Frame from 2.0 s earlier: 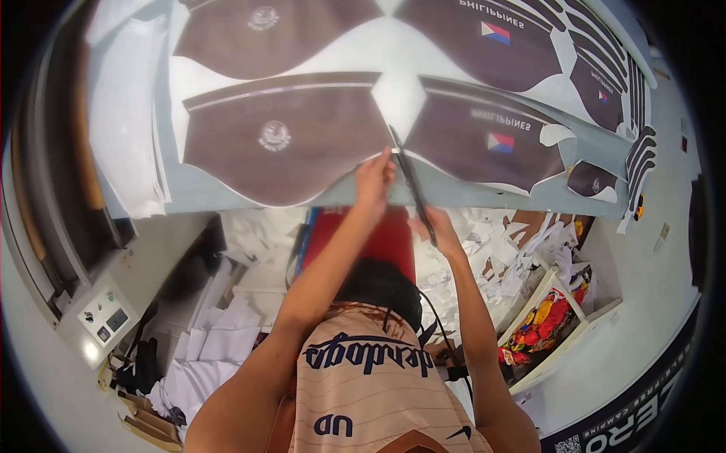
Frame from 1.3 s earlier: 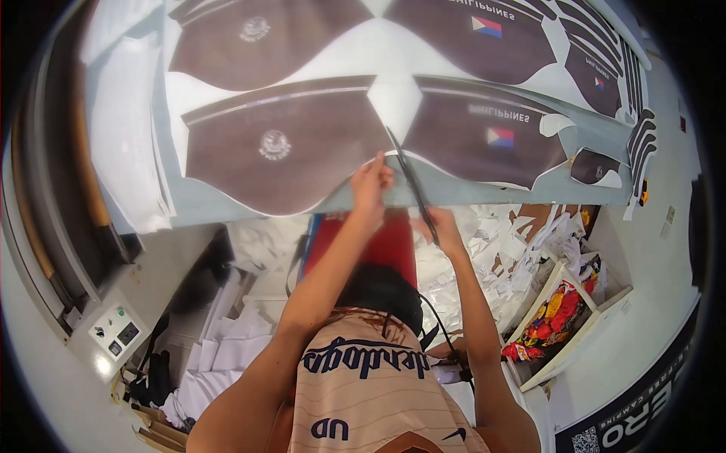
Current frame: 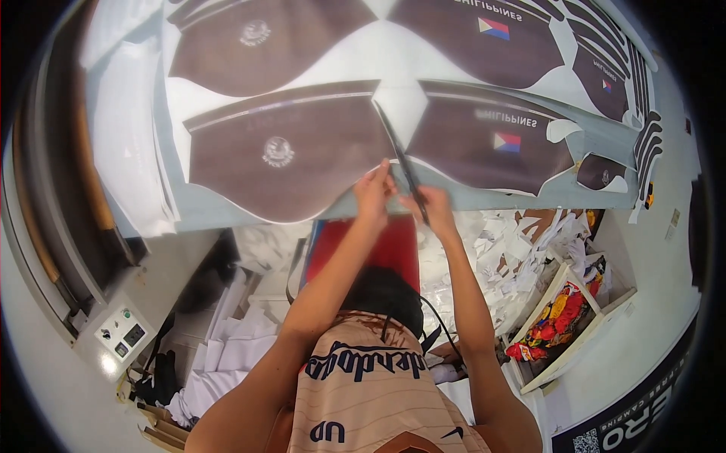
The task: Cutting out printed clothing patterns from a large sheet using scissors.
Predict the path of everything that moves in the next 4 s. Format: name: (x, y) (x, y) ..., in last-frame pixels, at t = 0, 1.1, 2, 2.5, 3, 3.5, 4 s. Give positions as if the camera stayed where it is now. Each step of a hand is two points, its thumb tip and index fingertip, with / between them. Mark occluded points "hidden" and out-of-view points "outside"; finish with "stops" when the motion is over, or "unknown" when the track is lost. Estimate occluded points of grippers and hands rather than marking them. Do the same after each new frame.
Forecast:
large black scissors: (404, 165) (376, 175) (362, 143) (449, 184) (520, 69) (501, 83) (480, 82)
brown sleeve pattern with round logo: (286, 149) (292, 133) (292, 128) (290, 141) stops
left hand: (384, 162)/(388, 172) (327, 192)/(347, 191) (311, 203)/(327, 212) (392, 193)/(389, 181) (432, 153)/(434, 167) (433, 171)/(440, 177) (436, 173)/(439, 176)
right hand: (400, 199)/(413, 208) (360, 176)/(366, 188) (341, 167)/(340, 186) (432, 224)/(432, 238) (528, 91)/(542, 100) (526, 101)/(540, 97) (506, 100)/(519, 93)

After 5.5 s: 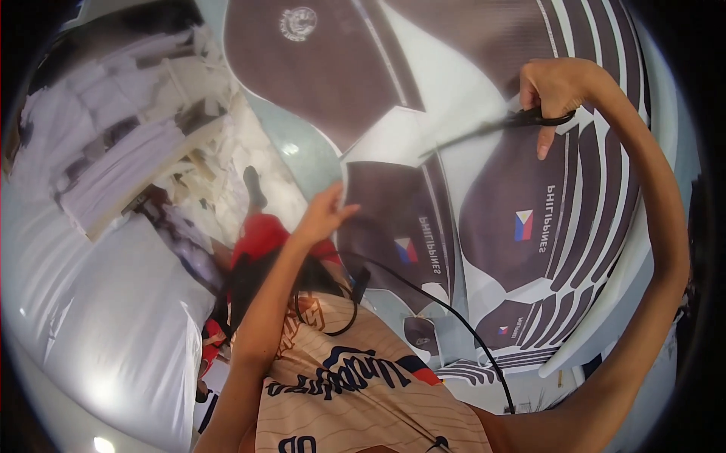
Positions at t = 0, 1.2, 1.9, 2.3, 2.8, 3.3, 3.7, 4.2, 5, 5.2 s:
large black scissors: (499, 126) (484, 149) (476, 169) (463, 173) (451, 181) (438, 177) (444, 189) (413, 300) (328, 295) (343, 297)
brown sleeve pattern with Philippines flag: (397, 232) (396, 235) (396, 233) (398, 233) (398, 233) (398, 235) (398, 240) (402, 233) (434, 207) (434, 207)
left hand: (349, 208)/(350, 189) (353, 208)/(356, 192) (355, 207)/(359, 190) (354, 209)/(359, 194) (355, 208)/(361, 187) (358, 212)/(362, 192) (362, 207)/(366, 195) (371, 171)/(366, 170) (384, 152)/(386, 148) (391, 138)/(393, 136)
right hand: (542, 145)/(558, 119) (527, 180)/(548, 148) (508, 204)/(534, 185) (494, 208)/(525, 188) (470, 217)/(503, 197) (460, 211)/(493, 190) (461, 237)/(501, 230) (395, 318)/(405, 326) (300, 296)/(294, 297) (316, 295)/(306, 295)

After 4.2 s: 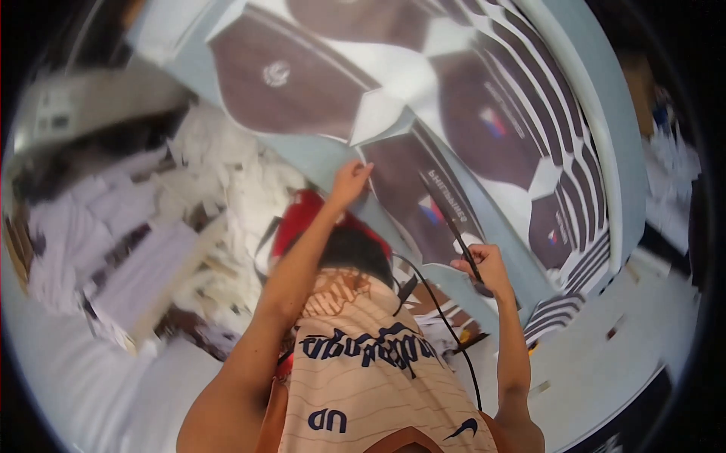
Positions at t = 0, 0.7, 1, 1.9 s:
large black scissors: (458, 239) (386, 291) (401, 288) (395, 295)
brown sleeve pattern with Philippines flag: (420, 198) (430, 171) (430, 169) (439, 192)
left hand: (371, 167)/(367, 172) (374, 160)/(375, 157) (374, 145)/(374, 143) (412, 140)/(412, 141)
right hand: (454, 264)/(467, 268) (361, 302)/(356, 309) (376, 295)/(366, 304) (379, 297)/(365, 301)

